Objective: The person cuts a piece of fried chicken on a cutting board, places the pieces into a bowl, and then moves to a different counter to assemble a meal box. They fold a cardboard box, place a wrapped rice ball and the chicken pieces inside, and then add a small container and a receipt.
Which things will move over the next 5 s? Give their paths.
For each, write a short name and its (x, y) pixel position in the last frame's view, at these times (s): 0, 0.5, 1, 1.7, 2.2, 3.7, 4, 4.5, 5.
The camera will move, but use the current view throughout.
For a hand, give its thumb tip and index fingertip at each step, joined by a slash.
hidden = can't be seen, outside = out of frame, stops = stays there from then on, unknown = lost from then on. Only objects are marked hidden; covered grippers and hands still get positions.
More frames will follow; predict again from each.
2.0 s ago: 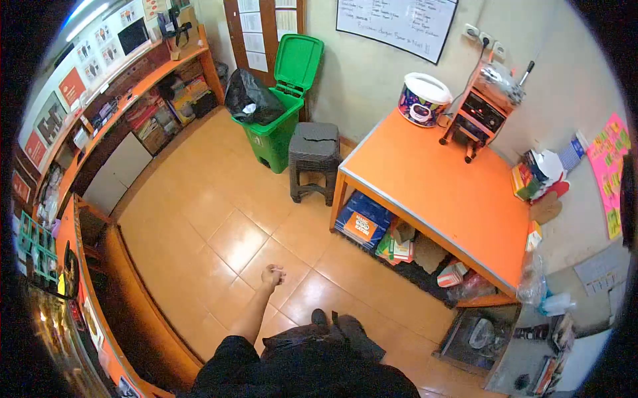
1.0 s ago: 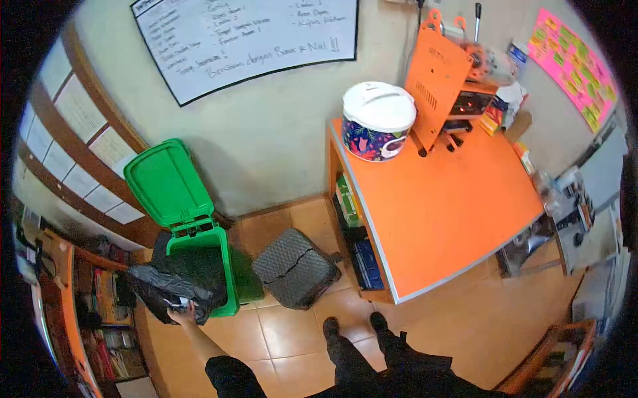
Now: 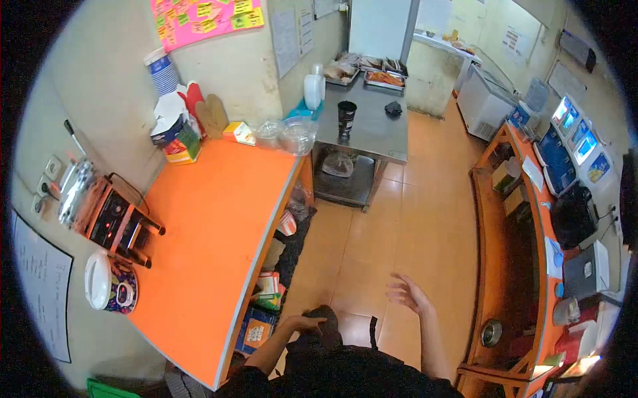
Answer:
white-lined printed cardboard meal box: (171, 121) (171, 121) (171, 121) (165, 120) (226, 97) (568, 329) (578, 306) (582, 300) (591, 287)
left hand: (323, 331)/(324, 320) (380, 216)/(381, 219) (339, 153)/(342, 156) (205, 177)/(207, 174) (205, 105)/(192, 99) (556, 268)/(564, 255) (556, 285)/(557, 273) (576, 286)/(578, 284) (588, 271)/(589, 267)
right hand: (403, 275)/(392, 276) (428, 156)/(404, 153) (430, 66)/(441, 84) (173, 133)/(170, 130) (267, 116)/(256, 114) (556, 337)/(555, 339) (571, 327)/(573, 333) (576, 324)/(574, 329) (588, 308)/(586, 311)

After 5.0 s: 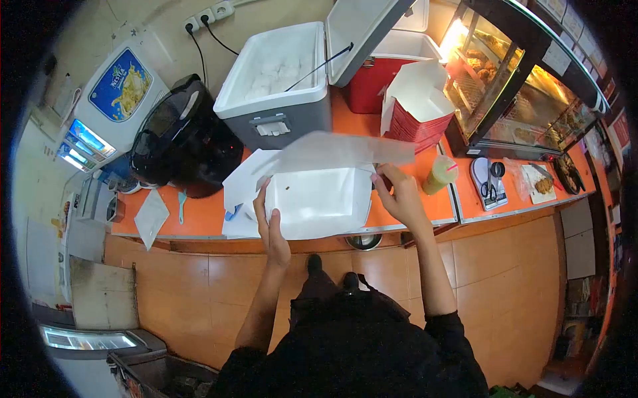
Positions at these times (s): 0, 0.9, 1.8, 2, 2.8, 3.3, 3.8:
white-lined printed cardboard meal box: (319, 189) (294, 182) (252, 168) (257, 164) (241, 176) (218, 171) (235, 182)
left hand: (272, 208)/(264, 184) (262, 194)/(249, 173) (208, 191)/(208, 182) (211, 186)/(222, 175) (190, 195)/(204, 179) unknown
right hand: (376, 174)/(380, 176) (345, 172)/(352, 170) (357, 169)/(367, 162) (312, 183)/(323, 168) (289, 151)/(290, 149) (274, 148)/(279, 157) (280, 160)/(280, 131)

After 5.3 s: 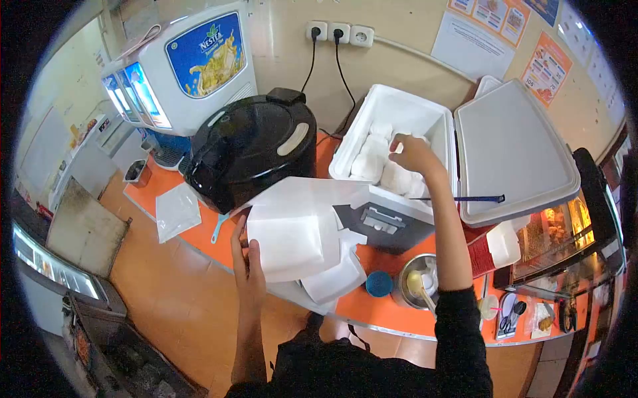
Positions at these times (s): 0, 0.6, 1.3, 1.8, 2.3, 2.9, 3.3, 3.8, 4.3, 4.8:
white-lined printed cardboard meal box: (292, 231) (312, 212) (518, 342) (534, 372) (464, 288) (472, 311) (483, 314) (474, 321) (461, 318) (459, 314)
paper-wrapped rice ball: (404, 151) (400, 128) hidden hidden (456, 317) (462, 329) (474, 331) (464, 339) (451, 335) (446, 331)
cup of green drink with pink straw: (487, 306) (487, 306) (487, 306) (487, 306) (487, 306) (530, 335) (550, 373) (555, 372) (550, 360) (528, 342)
left hand: (254, 241)/(244, 220) (264, 229)/(261, 217) (490, 372)/(482, 344) (520, 380)/(531, 358) (463, 326)/(450, 307) (480, 338)/(445, 333) (488, 343)/(465, 332) (480, 352)/(458, 339) (470, 346)/(445, 334) (465, 342)/(444, 329)
right hand: (390, 153)/(396, 149) (399, 116)/(398, 118) (502, 378)/(510, 369) (519, 377)/(522, 373) (495, 334)/(514, 306) (529, 346)/(543, 325) (550, 382)/(563, 370) (568, 377)/(567, 365) (569, 366)/(565, 354) (541, 341)/(552, 319)

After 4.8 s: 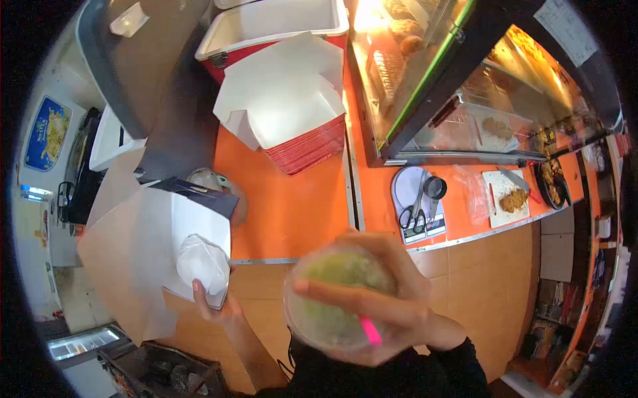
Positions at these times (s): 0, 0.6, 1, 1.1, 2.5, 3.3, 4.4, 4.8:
white-lined printed cardboard meal box: (174, 244) (211, 207) (421, 222) (435, 222) (512, 216) (473, 202) (509, 188) (547, 196)
paper-wrapped rice ball: (202, 264) (244, 240) (406, 244) (417, 246) hidden (461, 217) (492, 201) (532, 200)
cup of green drink with pink straw: (341, 297) (303, 213) stops
sliced fried chicken cutlet: (513, 201) (513, 201) (513, 201) (513, 201) (513, 201) (510, 200) (530, 188) (549, 207)
left hand: (192, 282)/(194, 261) (257, 273)/(241, 253) (417, 252)/(392, 220) (430, 253)/(404, 221) (535, 289)/(536, 284) (461, 203)/(447, 196) (505, 196)/(490, 180) (546, 195)/(531, 169)
right hand: (314, 322)/(306, 273) (311, 236)/(322, 196) (480, 213)/(485, 218) (480, 209)/(480, 217) (549, 247)/(540, 238) (503, 204)/(516, 184) (536, 195)/(538, 180) (561, 198)/(550, 194)

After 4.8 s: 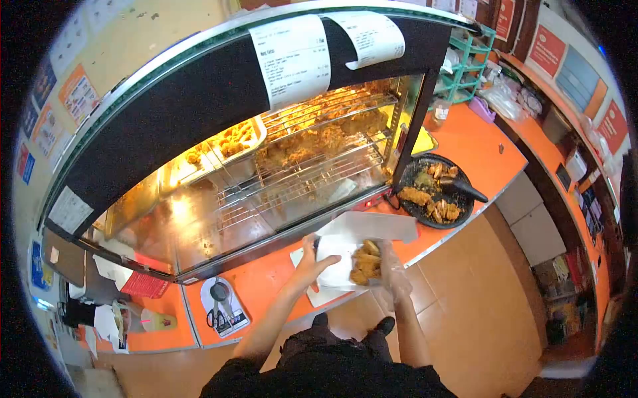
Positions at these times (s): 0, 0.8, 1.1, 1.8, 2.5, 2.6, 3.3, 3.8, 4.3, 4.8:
white-lined printed cardboard meal box: (351, 254) (527, 196) (522, 152) (455, 130) stops
paper-wrapped rice ball: (334, 267) (515, 201) (513, 158) (450, 139) stops
sliced fried chicken cutlet: (366, 264) (530, 205) (524, 161) (457, 134) stops
white paper receipt: (293, 60) (472, 114) (462, 148) (464, 155) stops
small black scoop: hidden (397, 154) (397, 154) (397, 154) (394, 153) (389, 156) (407, 153) (407, 141) (453, 120) (443, 121)
left hand: (338, 257)/(312, 233) (478, 129)/(471, 111) (465, 156)/(460, 145) (470, 155)/(463, 155) (482, 171)/(478, 167) (482, 168)/(477, 164) (477, 165)/(474, 163) (480, 165)/(477, 162) (484, 167)/(481, 164) (487, 171)/(484, 169)
right hand: (391, 238)/(371, 242) (542, 191)/(533, 192) (531, 149)/(524, 152) (459, 124)/(454, 125) (405, 152)/(407, 154) (402, 152)/(400, 152) (419, 152)/(412, 148) (418, 139)/(421, 142) (462, 121)/(458, 117) (455, 123)/(451, 116)

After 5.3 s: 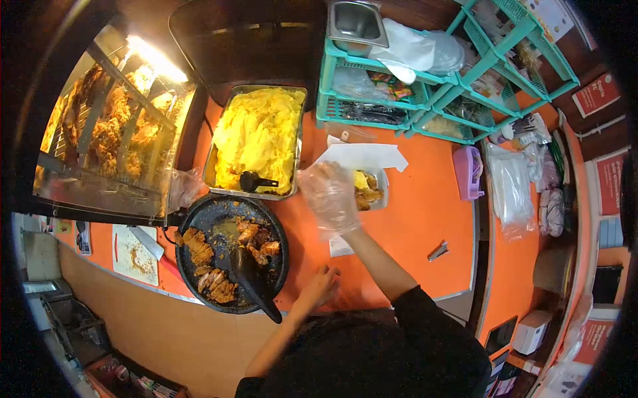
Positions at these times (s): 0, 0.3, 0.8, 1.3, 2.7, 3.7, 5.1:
small greenish condiment packet: hidden hidden (431, 146) (382, 203) hidden hidden hidden
left hand: (337, 283)/(337, 274) (342, 265)/(328, 244) (345, 265)/(324, 244) (349, 270)/(339, 248) (348, 274)/(345, 254) unknown
right hand: (305, 184)/(301, 176) (466, 131)/(472, 122) (438, 148)/(437, 146) (383, 211)/(389, 204) (421, 203)/(421, 196) (528, 79)/(534, 75) (396, 172)/(393, 176)

